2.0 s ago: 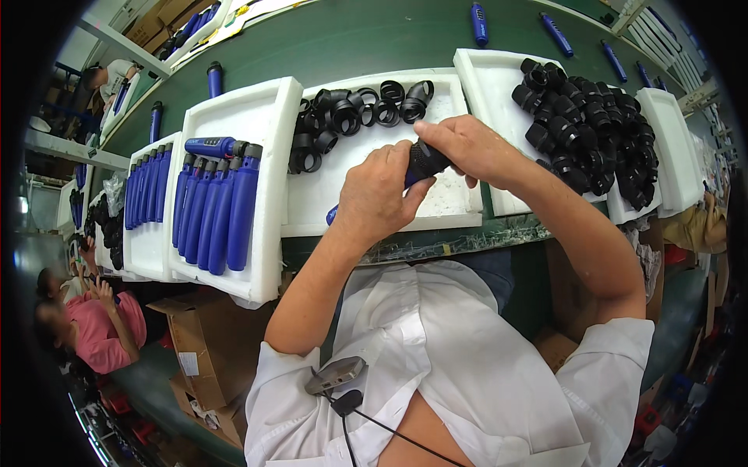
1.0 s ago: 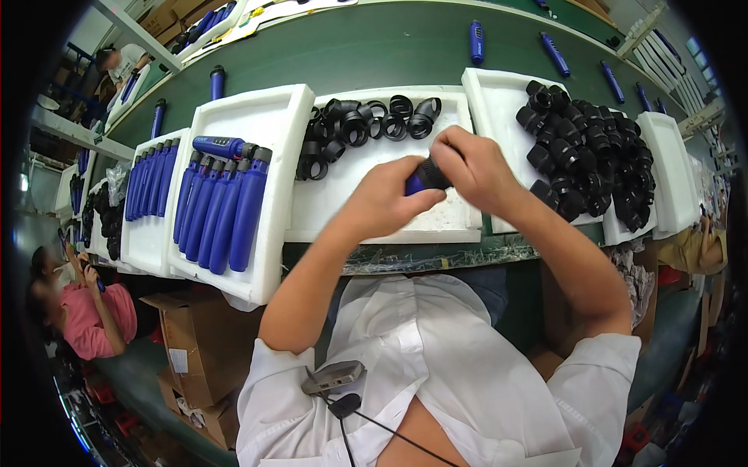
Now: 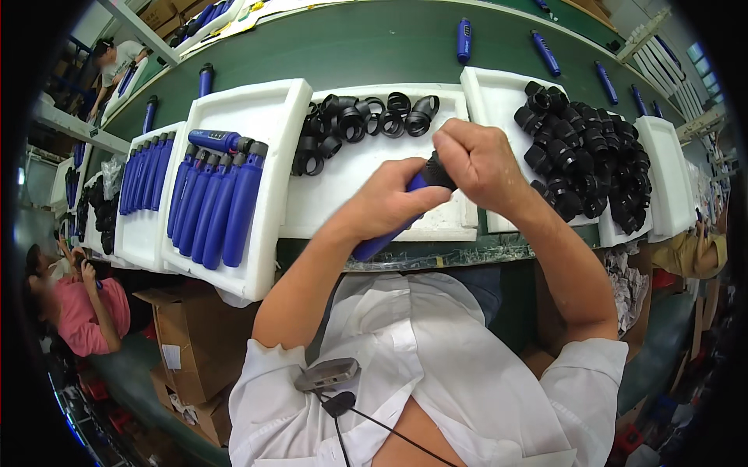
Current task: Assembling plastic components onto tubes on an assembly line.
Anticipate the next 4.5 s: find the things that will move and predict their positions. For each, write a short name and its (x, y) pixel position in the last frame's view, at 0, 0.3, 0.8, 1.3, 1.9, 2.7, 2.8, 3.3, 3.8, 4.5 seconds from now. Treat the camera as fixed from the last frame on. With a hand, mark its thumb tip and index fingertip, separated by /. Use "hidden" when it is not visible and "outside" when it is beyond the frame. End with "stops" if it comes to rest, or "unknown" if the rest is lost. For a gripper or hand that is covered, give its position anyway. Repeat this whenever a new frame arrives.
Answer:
blue microphone body: (393, 217) (417, 185) (444, 210) (419, 66) (369, 35) stops
black mesh microphone head: (442, 169) (455, 142) (462, 135) (428, 21) (365, 12) stops
blue microphone body: (464, 40) (464, 40) (464, 40) (464, 40) (440, 27) (334, 97) (315, 149) (320, 197) (360, 195) (404, 190)
black plastic ring: hidden hidden hidden hidden hidden hidden hidden (404, 132) (402, 167) (412, 188)
left hand: (447, 191)/(426, 185) (444, 197)/(433, 182) (463, 216)/(456, 213) (434, 82)/(424, 89) (447, 45)/(426, 33) (354, 76)/(358, 81) (343, 126)/(348, 124) (359, 182)/(359, 171) (412, 199)/(389, 163) (412, 209)/(403, 169)
right hand: (439, 135)/(446, 150) (438, 106)/(447, 124) (466, 98)/(450, 118) (451, 132)/(459, 117) (436, 201)/(436, 193) (407, 136)/(417, 122) (400, 135)/(412, 122) (402, 144)/(405, 144) (418, 178)/(418, 137) (414, 187)/(416, 165)

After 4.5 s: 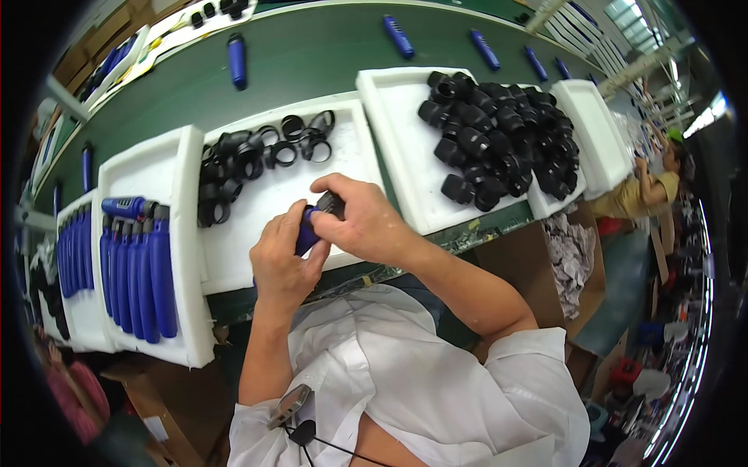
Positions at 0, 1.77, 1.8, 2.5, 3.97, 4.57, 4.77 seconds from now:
blue microphone body: (294, 239) (298, 254) (299, 254) (296, 253) (312, 234) (326, 230) (317, 223)
black plastic ring: (318, 217) (327, 227) (328, 226) (327, 227) (350, 210) (366, 197) (366, 192)
black mesh microphone head: hidden (350, 206) (352, 206) (348, 210) (371, 198) (387, 187) (384, 182)
left hand: (323, 237)/(304, 200) (341, 247)/(321, 206) (341, 247)/(322, 206) (341, 250)/(325, 207) (364, 234)/(354, 202) (377, 221)/(370, 198) (362, 216)/(348, 189)
right hand: (318, 217)/(318, 190) (355, 218)/(355, 188) (355, 216)/(358, 187) (366, 219)/(343, 191) (355, 165)/(364, 171) (375, 156)/(374, 164) (378, 168)/(385, 185)

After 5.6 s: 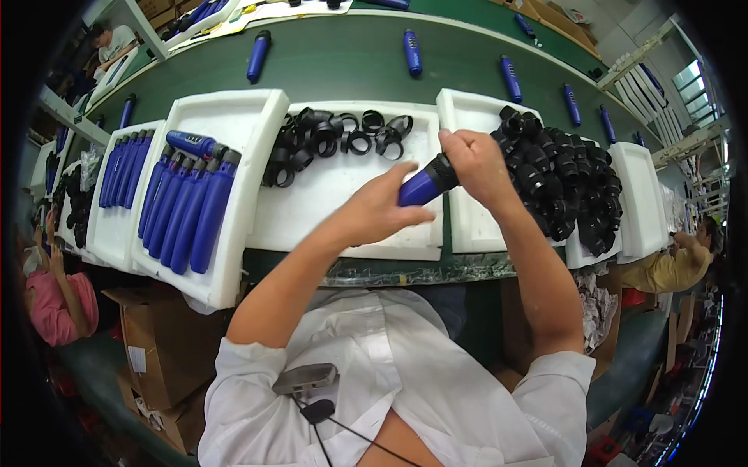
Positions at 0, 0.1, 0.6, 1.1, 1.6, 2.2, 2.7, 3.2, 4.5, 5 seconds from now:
blue microphone body: (401, 201) (402, 209) (424, 216) (362, 51) (348, 53) stops
blue microphone body: (413, 54) (413, 54) (413, 54) (413, 54) (439, 29) (351, 102) (362, 208) (358, 219) (364, 235) (363, 239)
black mesh microphone head: (449, 168) (483, 151) (467, 151) (375, 9) (289, 34) stops
black plastic ring: hidden hidden (392, 150) (392, 150) (392, 150) (391, 160) (401, 180) (397, 198) (398, 223) (400, 227)
left hand: (426, 214)/(415, 186) (418, 227)/(419, 209) (442, 233)/(430, 223) (369, 62)/(355, 56) (397, 56)/(382, 51) (378, 100)/(367, 92) (390, 216)/(378, 174) (400, 220)/(394, 179) (405, 244)/(406, 200) (405, 248)/(408, 205)
right hand: (440, 136)/(447, 156) (451, 126)/(446, 137) (453, 119)/(442, 129) (420, 200)/(422, 191) (414, 209)/(413, 198) (397, 174)/(398, 169) (414, 185)/(427, 139) (398, 198)/(405, 165) (442, 234)/(437, 187) (428, 210)/(441, 216)

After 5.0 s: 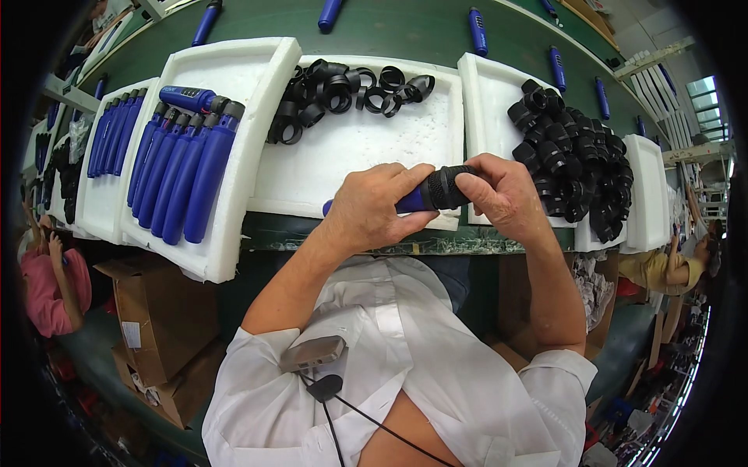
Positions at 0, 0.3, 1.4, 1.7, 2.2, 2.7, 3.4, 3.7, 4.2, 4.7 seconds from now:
blue microphone body: (380, 204) (388, 205) (405, 191) (383, 186) (400, 217) (471, 219) (464, 187) (454, 158) (463, 168) (427, 60)
black plastic ring: (425, 194) (422, 194) (436, 179) (445, 175) (459, 179) (489, 151) (480, 134) (469, 130) (476, 124) hidden
black mesh microphone head: (451, 187) (448, 188) (473, 173) (466, 176) (486, 174) (532, 138) (520, 113) (499, 113) (509, 107) (464, 17)
left hand: (424, 216)/(431, 170) (428, 216)/(432, 169) (436, 210)/(438, 169) (440, 203)/(438, 174) (460, 192)/(451, 183) (464, 192)/(473, 201) (455, 198)/(445, 182) (448, 172)/(434, 155) (462, 181)/(455, 175) (435, 71)/(417, 66)
right hand: (456, 178)/(464, 185) (457, 174)/(467, 169) (460, 172)/(464, 178) (468, 146)/(460, 171) (482, 128)/(479, 142) (496, 114)/(478, 110) (496, 81)/(482, 92) (485, 76)/(476, 85) (482, 80)/(470, 86) (477, 89)/(477, 91)

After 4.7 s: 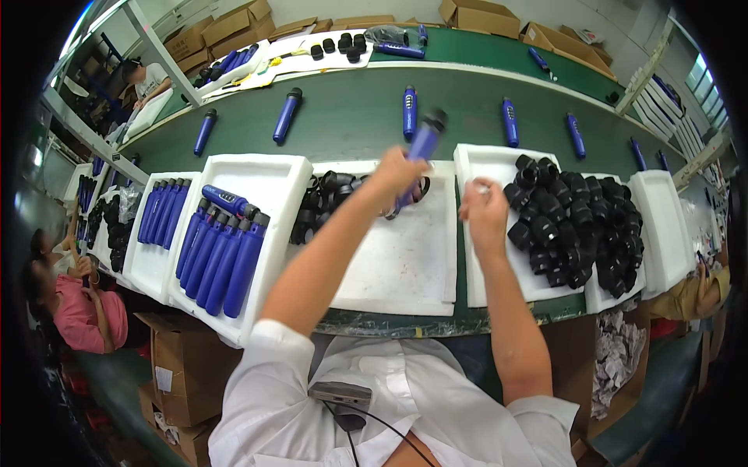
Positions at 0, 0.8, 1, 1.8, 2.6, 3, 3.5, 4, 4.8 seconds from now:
blue microphone body: (413, 166) (367, 120) stops
blue microphone body: (410, 112) (396, 98) (375, 93) (364, 295) (445, 280) (455, 289) (344, 301) (307, 304) (316, 308)
black mesh microphone head: (436, 120) (296, 106) stops
black plastic ring: hidden hidden (394, 211) (414, 257) (403, 258) (410, 265) (426, 267) (412, 274) (408, 280)
black mesh microphone head: hidden hidden hidden hidden hidden (583, 205) (477, 229) (434, 263) (431, 270)
left hand: (428, 170)/(415, 165) (408, 97)/(393, 93) (389, 69)/(387, 69) (408, 278)/(402, 246) (406, 279)/(399, 241) (416, 285)/(409, 246) (433, 292)/(425, 247) (425, 295)/(416, 253) (422, 303)/(416, 264)
right hand: (463, 182)/(468, 181) (430, 245)/(428, 236) (394, 228)/(397, 225) (419, 274)/(430, 230) (571, 260)/(592, 246) (576, 212)/(596, 202) (487, 248)/(494, 193) (440, 281)/(441, 232) (428, 283)/(442, 259)

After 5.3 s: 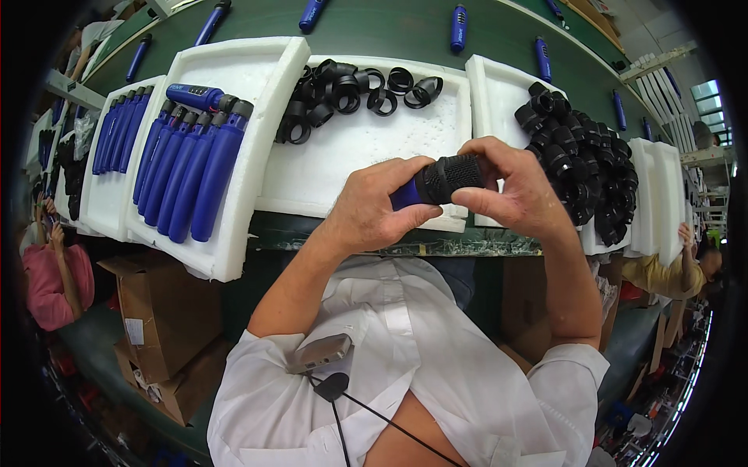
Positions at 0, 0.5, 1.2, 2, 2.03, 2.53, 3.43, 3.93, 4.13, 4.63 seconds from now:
blue microphone body: (388, 198) (389, 201) (397, 206) (391, 218) (391, 218) (394, 192) (394, 206) (394, 201) (388, 201) (396, 202)
black plastic ring: (422, 187) (415, 190) (423, 193) (441, 208) (437, 208) (429, 183) (430, 195) (427, 189) (428, 186) (432, 195)
black mesh microphone head: (456, 176) (448, 179) (458, 182) (465, 203) (459, 205) (461, 180) (461, 188) (460, 182) (457, 179) (467, 191)
left hand: (431, 216)/(432, 164) (425, 220)/(425, 172) (427, 222)/(428, 172) (440, 230)/(443, 182) (440, 233)/(445, 187) (438, 213)/(439, 171) (441, 224)/(440, 176) (442, 223)/(441, 179) (436, 220)/(434, 175) (435, 226)/(441, 183)
right hand: (459, 191)/(469, 168) (454, 198)/(448, 162) (457, 192)/(455, 178) (471, 174)/(470, 173) (470, 176)/(468, 177) (462, 181)/(461, 167) (462, 196)/(459, 161) (473, 191)/(468, 171) (466, 180)/(465, 171) (461, 177)/(469, 162)

